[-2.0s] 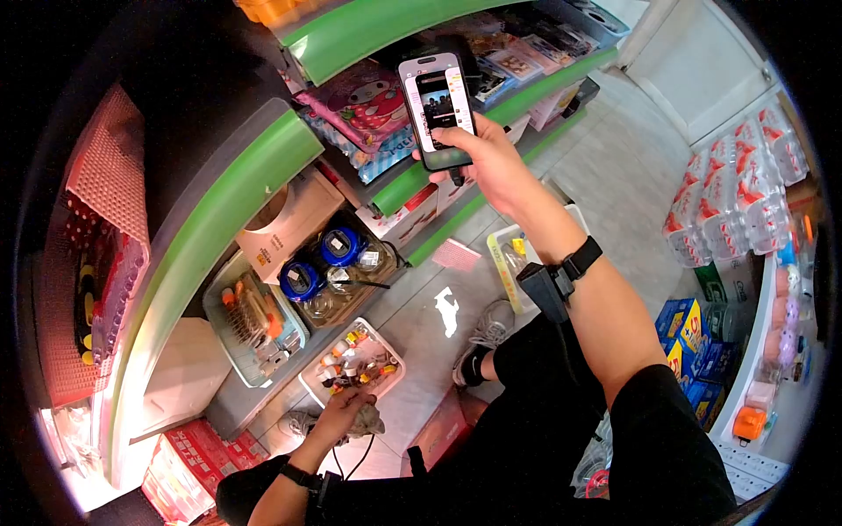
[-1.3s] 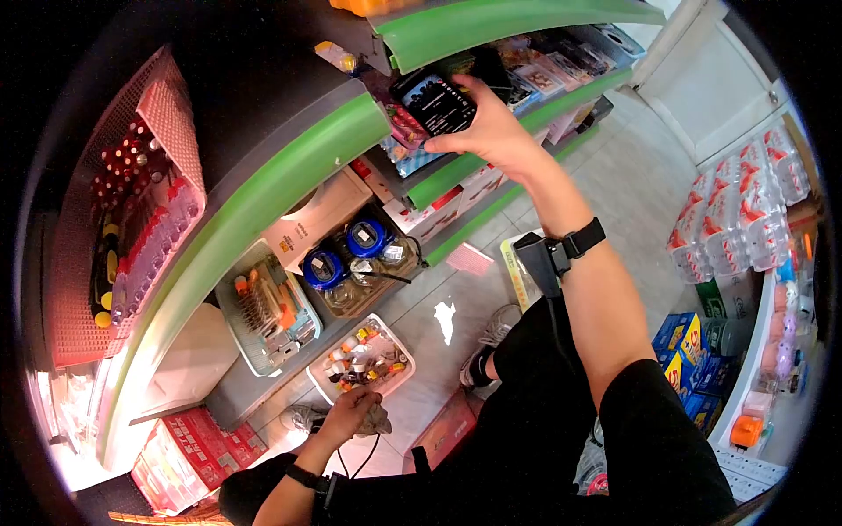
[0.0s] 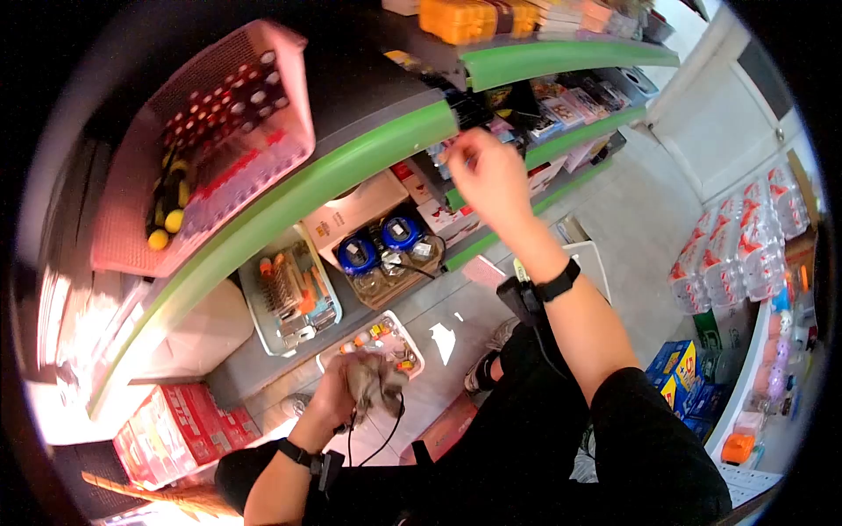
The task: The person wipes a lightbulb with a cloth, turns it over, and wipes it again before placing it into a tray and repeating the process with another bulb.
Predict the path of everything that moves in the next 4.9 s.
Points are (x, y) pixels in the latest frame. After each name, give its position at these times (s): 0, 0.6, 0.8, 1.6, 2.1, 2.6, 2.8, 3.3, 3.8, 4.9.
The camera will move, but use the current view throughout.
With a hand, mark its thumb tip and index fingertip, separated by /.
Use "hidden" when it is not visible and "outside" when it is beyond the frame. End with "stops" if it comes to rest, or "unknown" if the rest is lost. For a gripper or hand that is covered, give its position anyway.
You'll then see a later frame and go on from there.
beige patterned cloth: (375, 384) (323, 382) (319, 376) (326, 307) (352, 334) (347, 330) (349, 331) (347, 333) (352, 327) (339, 329)
orange and white lightbulb: hidden hidden (307, 369) (323, 340) (313, 324) (323, 322) (319, 325) (319, 327) (320, 327) (313, 330)
left hand: (352, 353)/(378, 356) (301, 370)/(310, 352) (305, 371)/(319, 365) (315, 348)/(320, 333) (315, 331)/(314, 321) (335, 340)/(318, 321) (327, 336)/(312, 322) (329, 338)/(327, 322) (308, 336)/(325, 325) (324, 337)/(312, 318)
right hand: (453, 154)/(460, 150) (306, 388)/(301, 345) (303, 375)/(304, 341) (320, 285)/(313, 274) (334, 305)/(330, 287) (323, 329)/(325, 314) (326, 317)/(328, 315) (322, 329)/(321, 315) (324, 314)/(319, 309) (321, 332)/(322, 318)

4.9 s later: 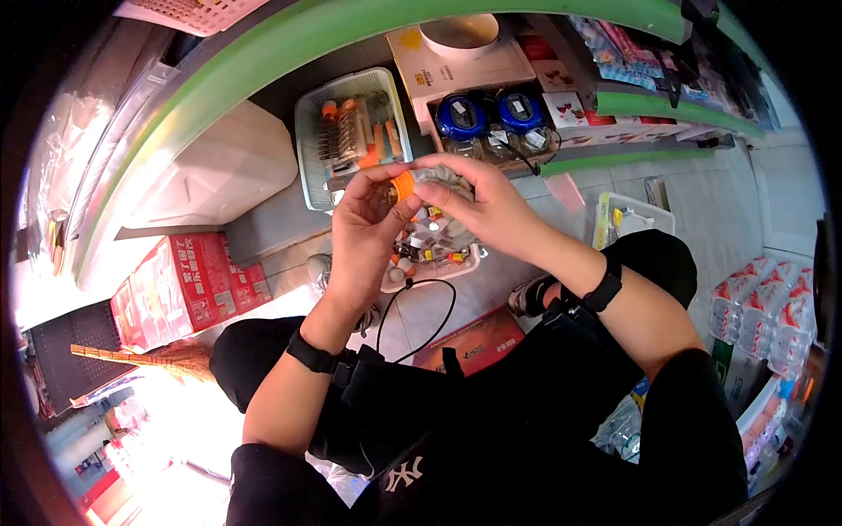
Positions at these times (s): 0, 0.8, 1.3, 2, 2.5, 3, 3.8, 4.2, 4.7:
beige patterned cloth: (447, 195) (440, 183) (464, 201) (475, 201) (470, 198) (474, 191) (467, 188) (476, 193) (479, 182)
orange and white lightbulb: (407, 185) (419, 190) (431, 188) (427, 181) (426, 176) (442, 188) (437, 182) (440, 184) (442, 189)
left hand: (420, 200)/(409, 169) (435, 204)/(411, 181) (445, 206)/(416, 184) (430, 203)/(417, 164) (425, 189)/(426, 175) (429, 194)/(443, 187) (422, 195)/(441, 184) (421, 188)/(449, 185) (427, 198)/(457, 192)
right hand: (424, 191)/(422, 174) (429, 188)/(429, 164) (451, 154)/(442, 160) (462, 141)/(446, 154) (463, 142)/(443, 146) (466, 138)/(452, 148) (445, 163)/(433, 146) (460, 134)/(439, 145) (465, 128)/(446, 138)

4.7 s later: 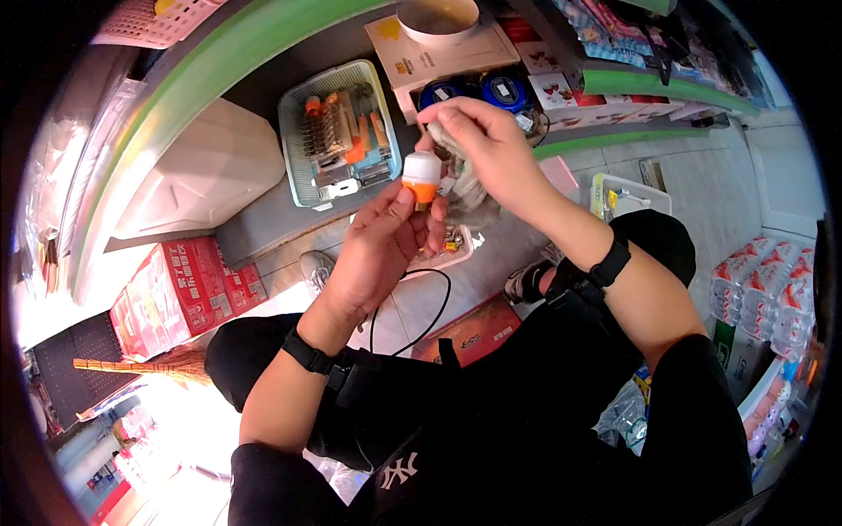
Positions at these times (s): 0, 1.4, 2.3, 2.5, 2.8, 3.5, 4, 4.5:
beige patterned cloth: (460, 168) (479, 114) (472, 85) (469, 89) (481, 93) (423, 215) (401, 274) (446, 261)
orange and white lightbulb: (421, 178) (392, 184) hidden hidden hidden hidden hidden hidden
left hand: (405, 188)/(437, 180) (389, 193)/(391, 188) (305, 106)/(293, 100) (308, 105)/(297, 102) (282, 114)/(281, 112) (391, 227)/(385, 201) (336, 249)/(344, 238) (337, 233)/(344, 213)
right hand: (441, 113)/(424, 125) (459, 75)/(457, 79) (455, 80)/(458, 83) (454, 85)/(457, 85) (464, 88)/(469, 90) (428, 191)/(405, 135) (425, 286)/(408, 233) (438, 281)/(407, 230)

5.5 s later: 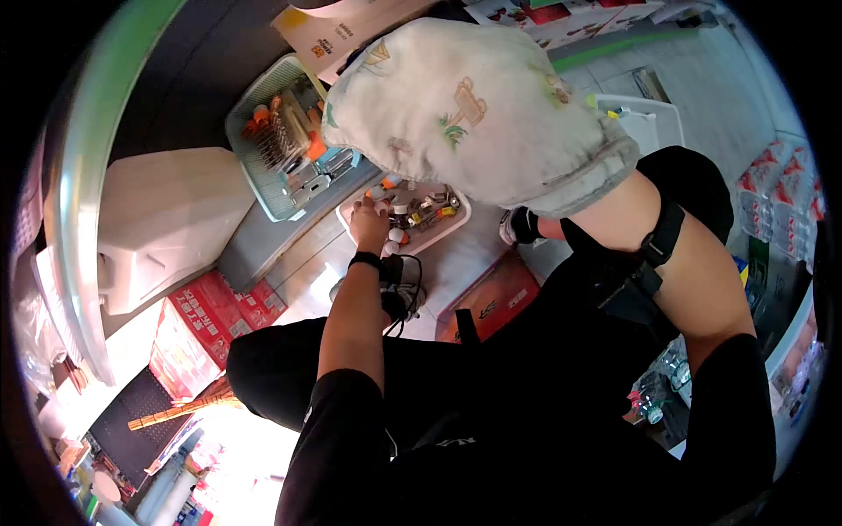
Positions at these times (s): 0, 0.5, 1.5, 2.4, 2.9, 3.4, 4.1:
beige patterned cloth: (467, 116) (368, 155) (247, 215) (275, 194) (272, 199) (292, 181) (291, 190)
orange and white lightbulb: hidden (277, 270) (199, 236) (221, 218) (244, 214) (232, 220) (254, 204)
left hand: (381, 214)/(373, 203) (264, 274)/(273, 234) (206, 237)/(192, 207) (217, 223)/(213, 197) (238, 217)/(226, 201) (231, 226)/(222, 198) (255, 204)/(240, 198)
right hand: (430, 116)/(396, 82) (321, 189)/(274, 135) (214, 239)/(202, 208) (250, 217)/(213, 181) (262, 232)/(216, 203) (264, 220)/(247, 173) (246, 206)/(253, 187)

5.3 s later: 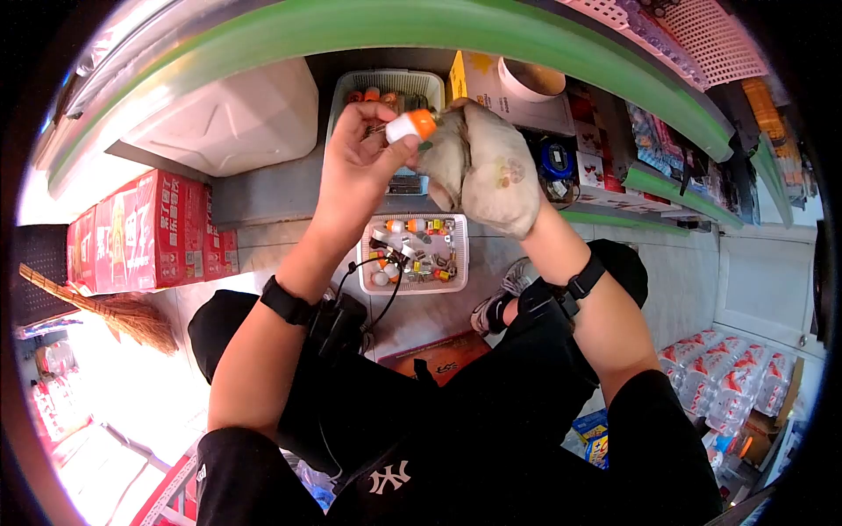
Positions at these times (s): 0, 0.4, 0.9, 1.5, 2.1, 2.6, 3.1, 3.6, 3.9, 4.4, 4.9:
beige patterned cloth: (489, 168) (469, 178) (468, 179) (474, 172) (473, 181) (471, 176) (465, 178) (472, 171) stops
orange and white lightbulb: (412, 128) (416, 152) (417, 145) (422, 137) (418, 131) (428, 138) (419, 138) (429, 144) (428, 140) (424, 151) (411, 140)
left hand: (417, 138)/(398, 118) (428, 168)/(408, 141) (415, 162)/(410, 135) (410, 138)/(417, 138) (428, 144)/(404, 130) (430, 152)/(417, 143) (415, 142)/(410, 135) (420, 150)/(431, 152) (418, 137)/(433, 140) (407, 143)/(438, 161) (392, 134)/(421, 154)
right hand: (430, 177)/(437, 122) (456, 149)/(436, 147) (467, 146)/(445, 152) (464, 135)/(440, 137) (445, 137)/(418, 142) (465, 140)/(444, 139) (451, 148)/(432, 142) (460, 148)/(443, 148) (453, 154)/(439, 149) (455, 157)/(445, 146) (456, 145)/(441, 138)

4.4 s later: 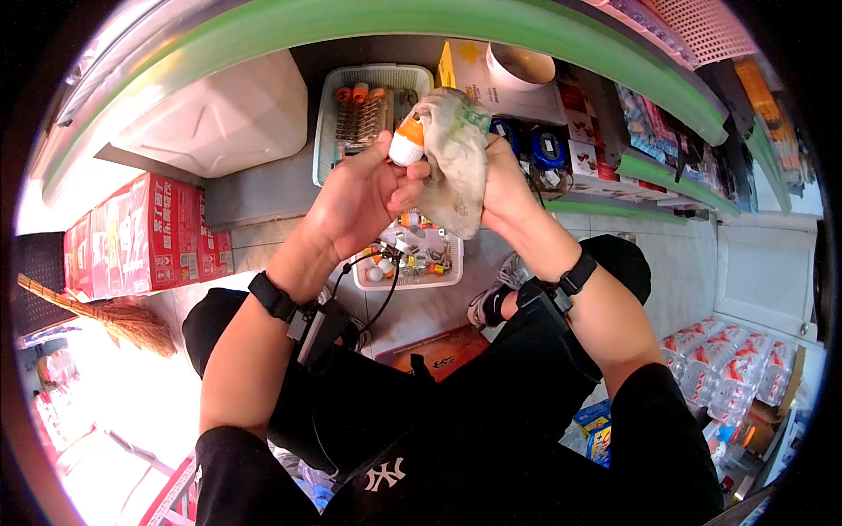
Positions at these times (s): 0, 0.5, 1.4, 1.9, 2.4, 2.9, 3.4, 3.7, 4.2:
beige patterned cloth: (453, 158) (454, 154) (423, 166) (462, 142) (467, 165) (461, 173) (456, 164) (454, 179) (455, 181)
orange and white lightbulb: (408, 141) (395, 130) (381, 160) (416, 143) (436, 156) (426, 170) (419, 142) (410, 159) (411, 156)
left hand: (390, 133)/(422, 150) (376, 125)/(406, 144) (378, 127)/(407, 154) (418, 156)/(413, 141) (434, 171)/(438, 145) (425, 173)/(434, 155) (404, 143)/(422, 126) (419, 168)/(422, 144) (408, 161)/(424, 143)
right hand: (440, 145)/(429, 135) (441, 133)/(426, 128) (408, 163)/(402, 150) (431, 142)/(422, 136) (454, 120)/(437, 135) (435, 154)/(426, 152) (439, 164)/(424, 148) (438, 170)/(431, 159) (439, 167)/(425, 152)

